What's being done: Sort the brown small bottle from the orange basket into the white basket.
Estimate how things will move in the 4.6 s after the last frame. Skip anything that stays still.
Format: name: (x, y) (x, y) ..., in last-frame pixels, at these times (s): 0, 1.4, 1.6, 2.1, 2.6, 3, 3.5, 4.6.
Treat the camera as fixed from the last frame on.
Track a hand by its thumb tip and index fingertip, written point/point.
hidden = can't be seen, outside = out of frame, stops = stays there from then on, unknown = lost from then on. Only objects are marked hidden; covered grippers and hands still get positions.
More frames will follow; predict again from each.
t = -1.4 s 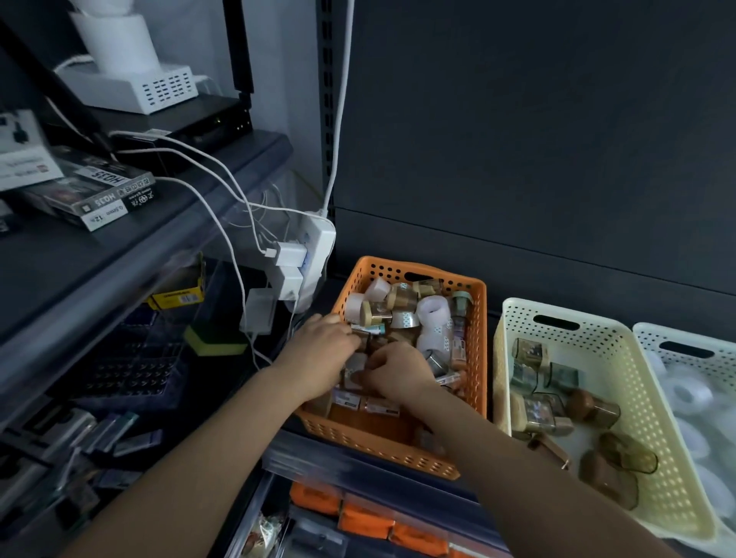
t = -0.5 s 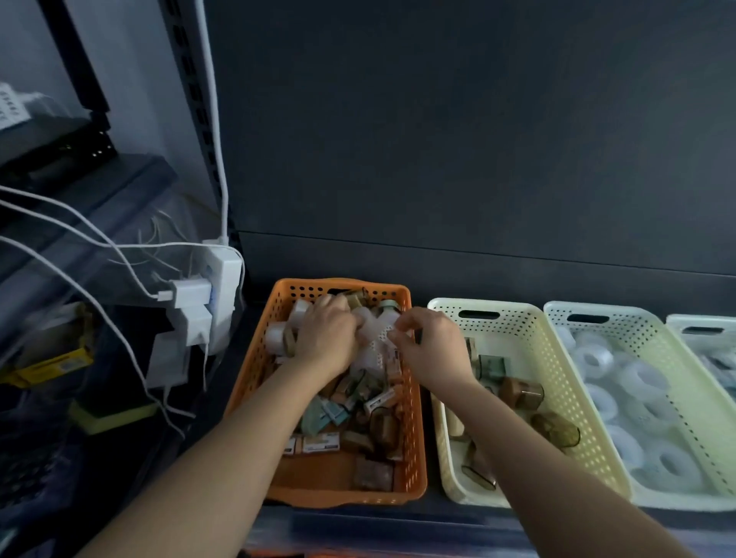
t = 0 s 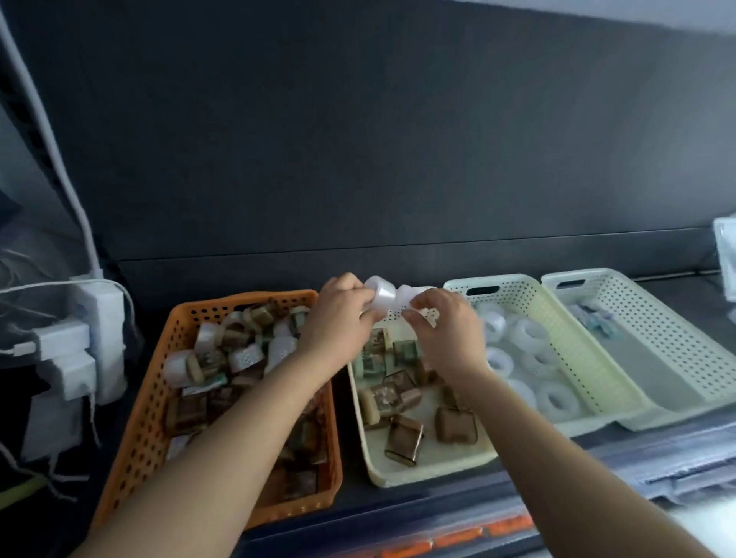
left hand: (380, 306)/(368, 310) (258, 409)/(269, 390) (173, 470)/(186, 486) (189, 461)/(186, 478) (169, 429)/(180, 437) (203, 460)/(194, 448) (208, 466)/(204, 439) (191, 464)/(203, 466)
right hand: (406, 308)/(413, 305) (334, 393)/(321, 375) (259, 449)/(252, 428) (238, 466)/(245, 453) (233, 414)/(234, 410) (234, 427)/(227, 422) (238, 437)/(244, 430) (231, 432)/(220, 409)

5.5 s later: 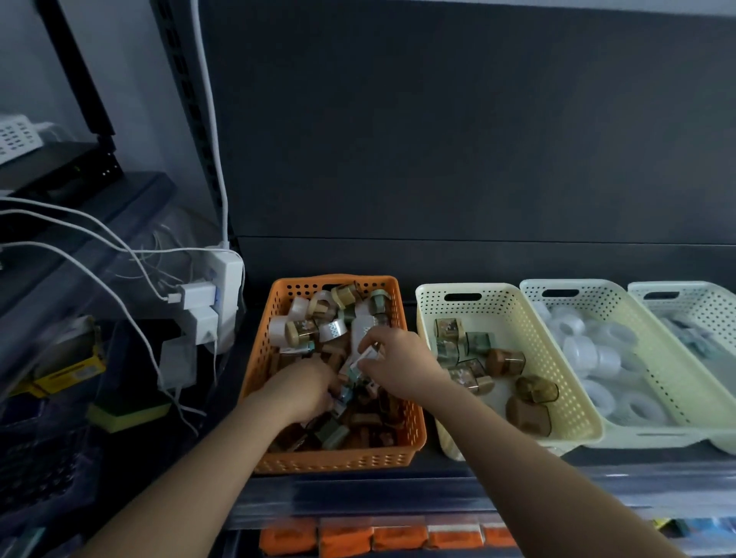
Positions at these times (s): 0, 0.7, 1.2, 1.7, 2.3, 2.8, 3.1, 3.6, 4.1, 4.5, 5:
bunch of wrapped erasers: (343, 395) (348, 349) (603, 306) outside outside outside hidden hidden hidden hidden hidden
bunch of wrapped erasers: (363, 358) (394, 339) (660, 310) outside outside outside hidden hidden hidden hidden hidden
small green bottle: hidden hidden hidden hidden hidden hidden hidden hidden (396, 301) (460, 336) (457, 336)
small amber bottle: hidden hidden hidden hidden hidden hidden hidden hidden (423, 287) (474, 325) (480, 316)
left hand: (335, 399)/(339, 391) (356, 351)/(355, 345) (565, 308)/(563, 301) outside/(735, 333) (679, 326)/(674, 314) (493, 328)/(489, 308) (370, 375)/(372, 361) (341, 437)/(335, 412) (405, 310)/(392, 280) (458, 333)/(458, 319) (349, 315)/(355, 305)
right hand: (362, 357)/(358, 347) (391, 339)/(386, 332) (583, 296)/(593, 296) outside (697, 344)/(689, 318) (547, 327)/(529, 297) (418, 374)/(401, 354) (386, 395)/(367, 377) (423, 293)/(428, 277) (480, 318)/(486, 313) (388, 321)/(385, 310)

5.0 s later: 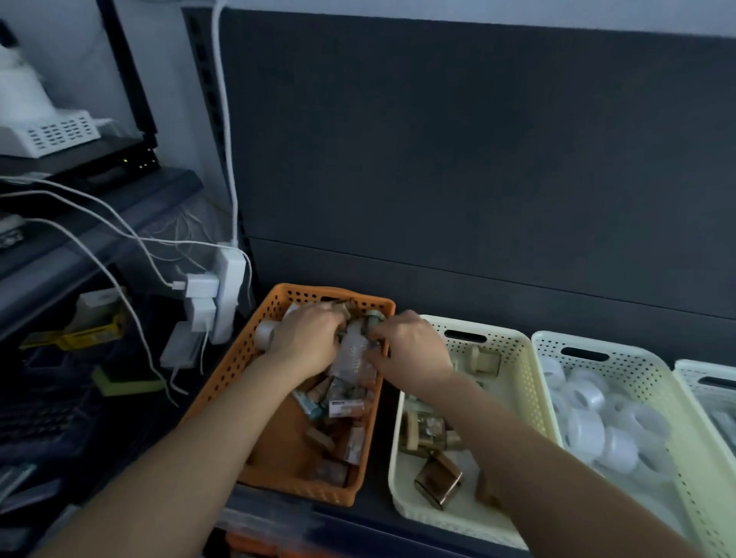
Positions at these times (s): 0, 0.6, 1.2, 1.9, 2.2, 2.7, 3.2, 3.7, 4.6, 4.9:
clear tape roll: hidden (331, 330) (528, 336) hidden hidden hidden hidden hidden hidden hidden
stack of clear tape rolls: (351, 357) (341, 351) (552, 361) (610, 433) (636, 466) stops
small brown bottle: hidden hidden hidden hidden hidden hidden (297, 350) (436, 344) hidden hidden
small dark bottle: hidden hidden hidden hidden hidden hidden (330, 368) (473, 352) hidden hidden
handful of small brown bottles: hidden hidden hidden hidden hidden hidden (232, 442) (232, 442) (232, 442) (249, 427)
handful of small brown bottles: hidden hidden hidden hidden hidden hidden hidden hidden (326, 464) (313, 452)
left hand: (331, 333)/(342, 323) (322, 324)/(328, 321) (527, 348)/(520, 336) (569, 402)/(570, 362) (441, 362)/(440, 344) (270, 373)/(292, 368) (280, 363)/(285, 357) (443, 356)/(444, 325) (289, 396)/(302, 379) (234, 436)/(246, 430)
right hand: (365, 348)/(367, 335) (340, 346)/(347, 337) (537, 363)/(567, 354) (599, 396)/(611, 399) (469, 367)/(472, 354) (330, 391)/(338, 376) (321, 377)/(332, 362) (465, 351)/(478, 335) (350, 405)/(349, 383) (323, 449)/(316, 423)

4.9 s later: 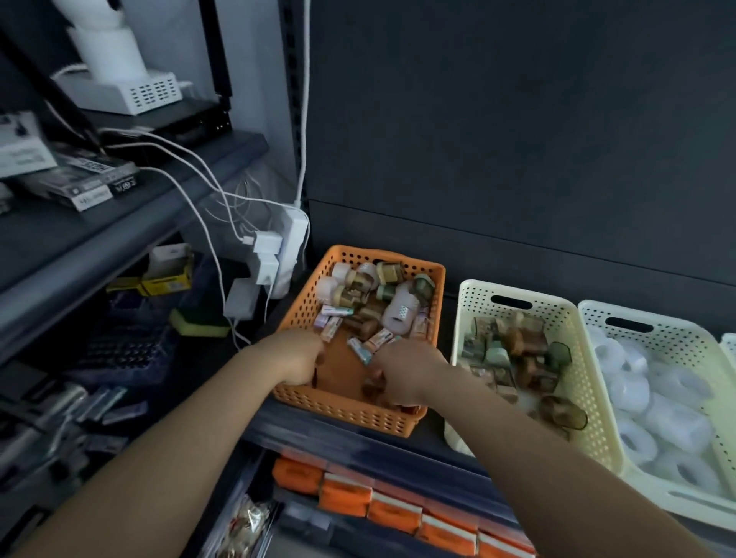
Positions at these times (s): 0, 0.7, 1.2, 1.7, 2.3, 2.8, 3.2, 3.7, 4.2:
handful of small brown bottles: (315, 366) (367, 310) (506, 354) (495, 380) hidden hidden hidden hidden hidden
handful of small brown bottles: (376, 389) (398, 319) (542, 365) (531, 385) hidden hidden hidden hidden hidden
clear tape roll: hidden hidden (333, 291) (333, 291) (343, 288) (351, 285) (357, 283) (440, 263) (638, 344)
clear tape roll: hidden hidden hidden hidden hidden (393, 309) (399, 289) (476, 282) (684, 365)
left hand: (303, 372)/(311, 369) (376, 319)/(376, 285) (513, 369)/(514, 338) (506, 388)/(497, 358) (341, 308)/(353, 302) (332, 290)/(343, 276) (357, 285)/(365, 272) (453, 271)/(449, 255) (652, 347)/(639, 330)
right hand: (383, 388)/(375, 367) (382, 327)/(397, 304) (524, 378)/(539, 365) (524, 382)/(526, 377) (388, 325)/(391, 313) (394, 311)/(398, 289) (409, 298)/(406, 302) (489, 271)/(490, 265) (702, 355)/(698, 339)

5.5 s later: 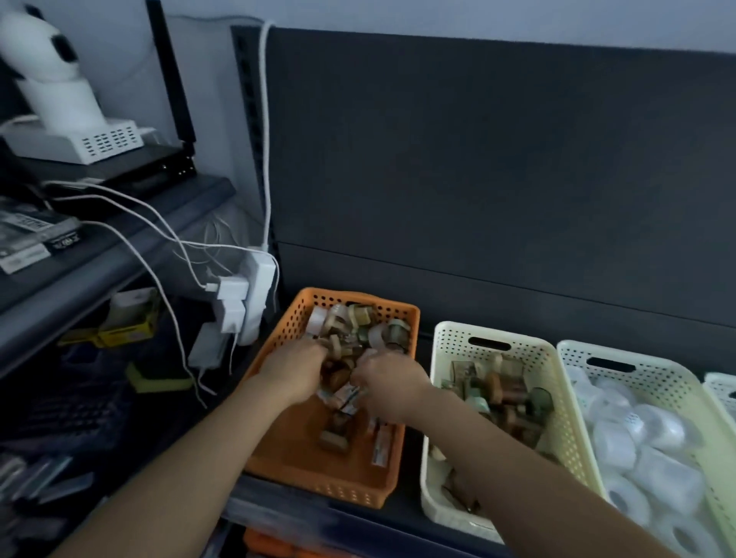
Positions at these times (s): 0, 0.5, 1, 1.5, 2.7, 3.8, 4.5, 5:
bunch of wrapped erasers: hidden (325, 397) (323, 395) (318, 405) (486, 322) outside outside hidden
bunch of wrapped erasers: (348, 398) (345, 394) (341, 390) (334, 399) (524, 357) outside outside hidden
left hand: (312, 367)/(328, 357) (312, 381)/(326, 351) (307, 387)/(325, 367) (299, 408)/(317, 371) (492, 331)/(492, 312) outside (559, 382)/(561, 362) (314, 404)/(330, 398)
right hand: (362, 387)/(356, 381) (355, 402)/(350, 388) (339, 399)/(349, 390) (336, 404)/(348, 392) (515, 365)/(552, 392) outside (629, 411)/(616, 373) (389, 424)/(383, 404)

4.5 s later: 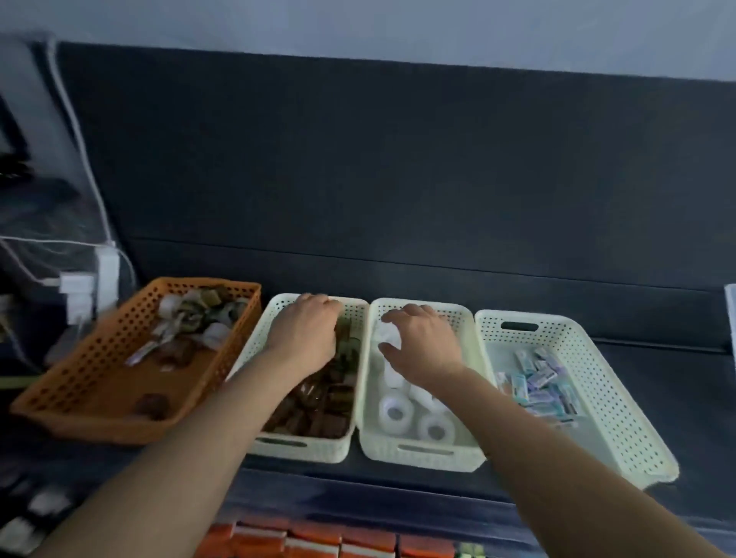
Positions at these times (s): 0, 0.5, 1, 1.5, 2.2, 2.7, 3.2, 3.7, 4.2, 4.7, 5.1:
bunch of wrapped erasers: (143, 352) (143, 352) (143, 352) (150, 343) (162, 330) (280, 315) (498, 354) (536, 404) hidden hidden hidden
bunch of wrapped erasers: hidden (180, 401) (175, 392) (171, 384) (144, 325) (262, 310) (523, 358) (558, 435) (550, 434) hidden hidden
left hand: (329, 322)/(338, 308) (123, 367)/(146, 363) (158, 422)/(175, 388) (129, 356)/(151, 352) (150, 334)/(170, 326) (272, 322)/(283, 313) (486, 355)/(506, 346) (511, 395)/(520, 400) (344, 330)/(358, 321) (130, 362)/(149, 355) (158, 402)/(162, 387)
right hand: (381, 337)/(381, 312) (186, 374)/(189, 360) (180, 402)/(186, 378) (169, 397)/(190, 375) (161, 341)/(162, 345) (280, 323)/(292, 316) (517, 367)/(522, 357) (554, 416)/(556, 399) (384, 338)/(385, 318) (177, 356)/(176, 344) (160, 373)/(157, 352)

